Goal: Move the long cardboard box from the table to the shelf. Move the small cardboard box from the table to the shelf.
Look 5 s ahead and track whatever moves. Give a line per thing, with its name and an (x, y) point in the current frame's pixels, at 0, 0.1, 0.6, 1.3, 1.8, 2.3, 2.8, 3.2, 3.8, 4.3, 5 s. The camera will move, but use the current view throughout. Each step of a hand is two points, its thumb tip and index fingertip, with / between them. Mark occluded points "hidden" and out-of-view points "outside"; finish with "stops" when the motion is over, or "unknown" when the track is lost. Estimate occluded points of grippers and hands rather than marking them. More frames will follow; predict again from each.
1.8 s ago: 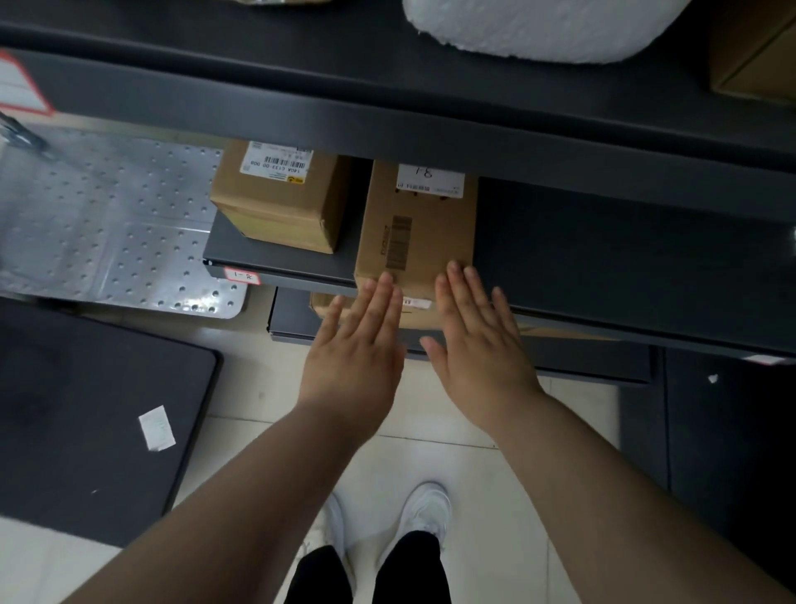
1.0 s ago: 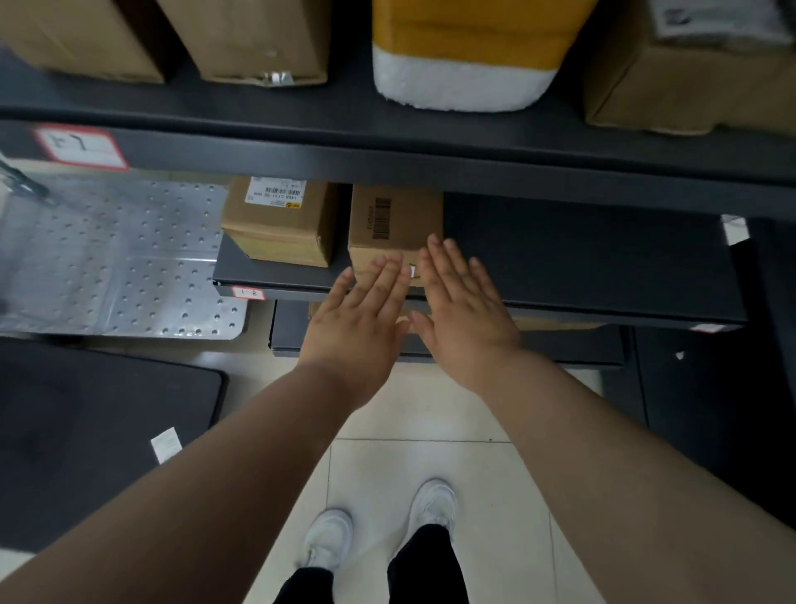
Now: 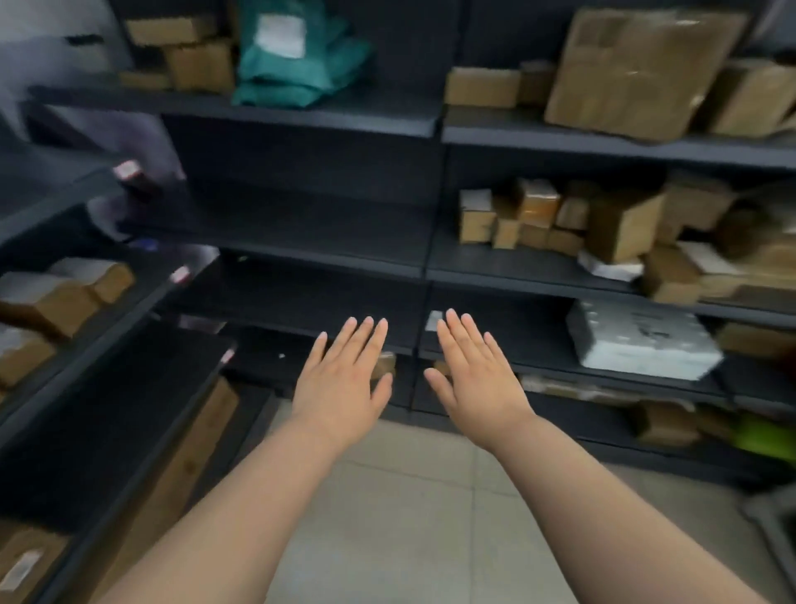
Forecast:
left hand: (391, 366)/(382, 310) (490, 366)/(484, 306) outside outside outside outside outside outside outside outside outside
right hand: (427, 363)/(441, 313) (529, 366)/(548, 316) outside outside outside outside outside outside outside outside outside

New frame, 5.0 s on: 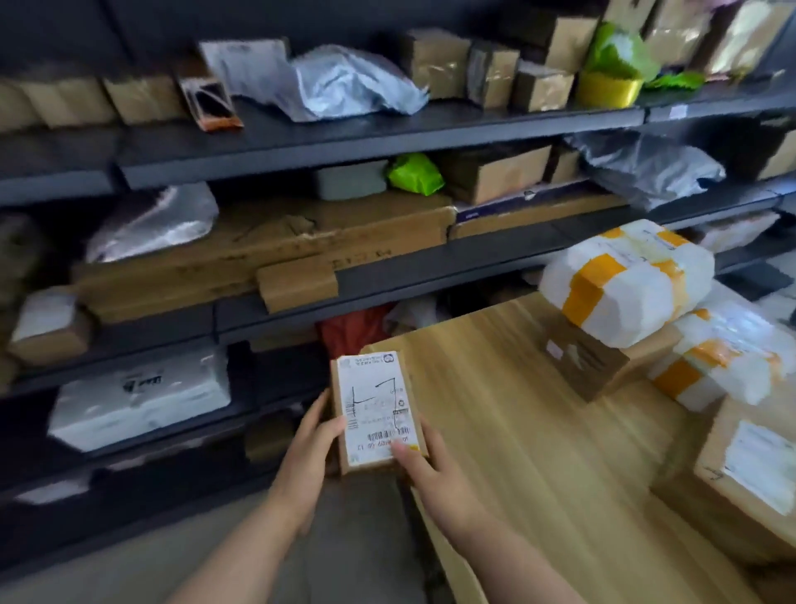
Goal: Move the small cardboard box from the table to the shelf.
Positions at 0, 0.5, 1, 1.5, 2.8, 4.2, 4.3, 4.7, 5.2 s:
small cardboard box marked 1-7: (376, 410) outside outside outside hidden hidden hidden hidden hidden
left hand: (350, 417)/(347, 382) outside outside unknown
right hand: (389, 441)/(399, 410) outside outside outside unknown

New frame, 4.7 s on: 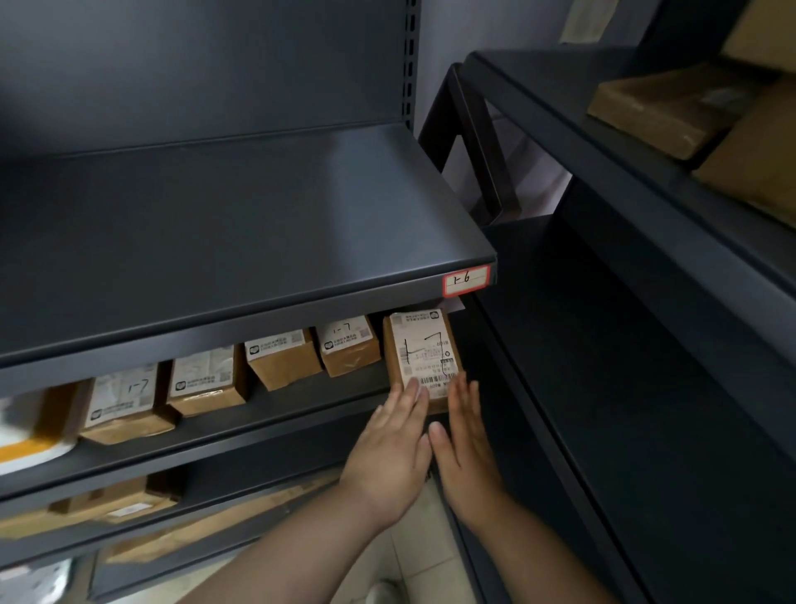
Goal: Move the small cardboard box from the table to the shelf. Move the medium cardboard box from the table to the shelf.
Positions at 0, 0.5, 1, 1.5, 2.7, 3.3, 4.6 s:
small cardboard box marked 1-7: (423, 356) (412, 331) (407, 320) (375, 343) hidden hidden hidden
left hand: (433, 425)/(427, 377) (411, 379)/(412, 331) (414, 366)/(414, 318) (373, 466)/(397, 409) unknown
right hand: (432, 423)/(453, 374) (428, 371)/(429, 329) (425, 366)/(431, 320) (398, 484)/(435, 435) unknown

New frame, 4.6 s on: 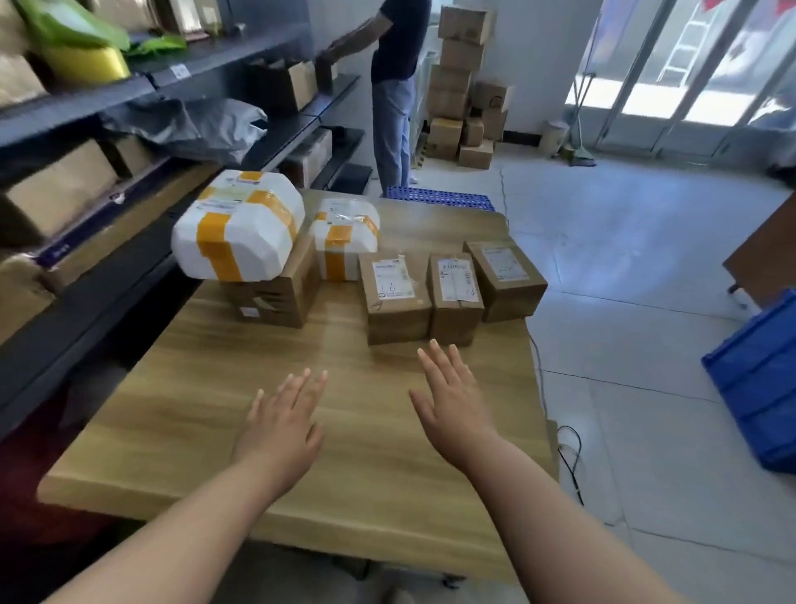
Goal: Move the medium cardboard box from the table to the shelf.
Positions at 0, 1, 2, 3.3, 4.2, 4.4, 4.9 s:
medium cardboard box marked 1-6: (394, 296) (392, 316) (365, 348) hidden hidden hidden hidden
left hand: (321, 411)/(319, 360) (317, 345)/(317, 310) (329, 340)/(333, 342) unknown
right hand: (413, 384)/(420, 343) (361, 357)/(369, 328) (382, 347)/(393, 355) unknown

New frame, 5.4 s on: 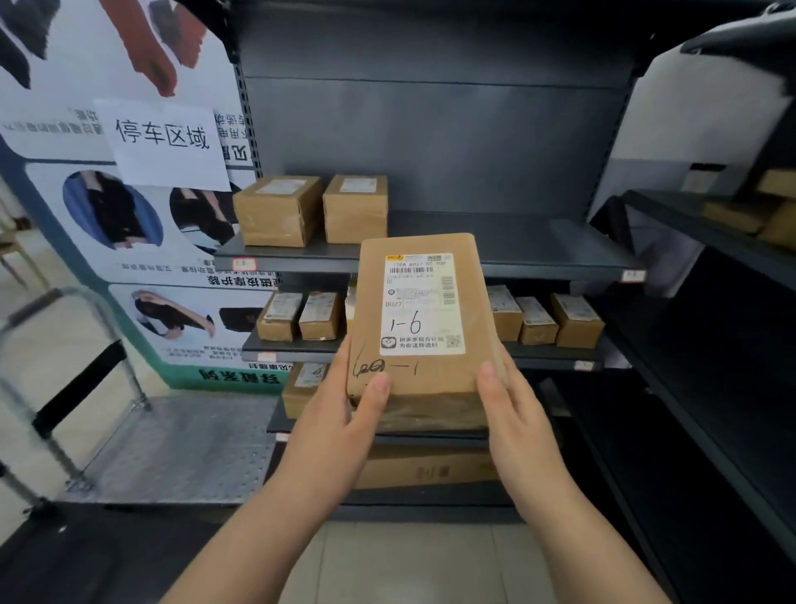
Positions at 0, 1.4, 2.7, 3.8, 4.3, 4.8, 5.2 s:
medium cardboard box marked 1-6: (424, 329) (447, 195) (430, 184) hidden hidden hidden hidden
left hand: (386, 372)/(376, 318) (447, 221)/(443, 198) (438, 213)/(441, 193) unknown
right hand: (484, 361)/(480, 320) (458, 209)/(460, 188) (442, 204)/(454, 182) unknown

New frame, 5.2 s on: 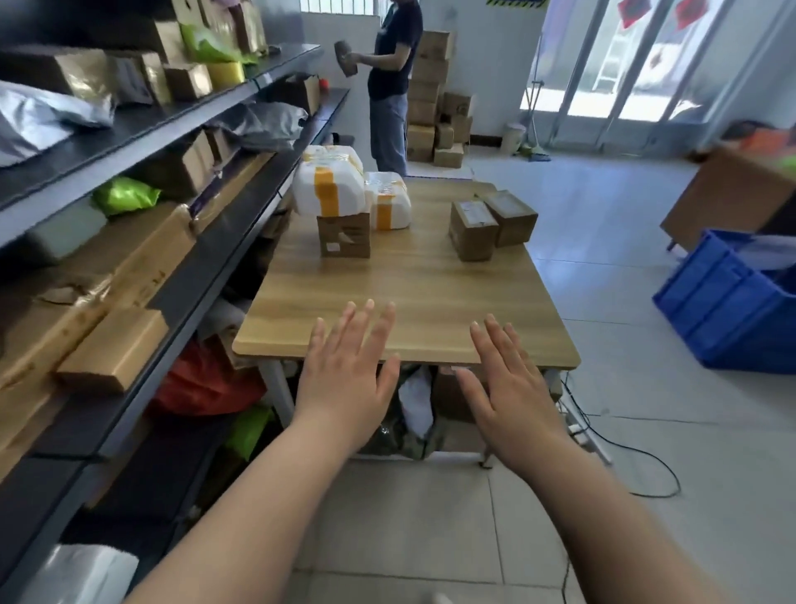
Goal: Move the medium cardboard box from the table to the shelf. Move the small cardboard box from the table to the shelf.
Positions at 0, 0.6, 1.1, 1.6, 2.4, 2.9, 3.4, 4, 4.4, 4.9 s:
small narrow cardboard box marked 1-6: (473, 229) (473, 229) (473, 229) (473, 229) (473, 223) (476, 231) (478, 232) (473, 248) (452, 198) (291, 198)
left hand: (395, 347)/(387, 290) (435, 238)/(429, 205) (425, 213)/(420, 192) (436, 208)/(435, 194) (432, 220)/(420, 201) (463, 230)/(452, 215) (474, 231)/(464, 220) (471, 236)/(457, 236) (463, 198)/(449, 185) (323, 203)/(271, 186)
right hand: (459, 362)/(473, 312) (480, 239)/(488, 214) (467, 222)/(478, 202) (474, 213)/(491, 193) (459, 224)/(473, 207) (482, 246)/(475, 231) (491, 244)/(483, 229) (487, 239)/(487, 242) (472, 197)/(467, 193) (342, 200)/(314, 178)

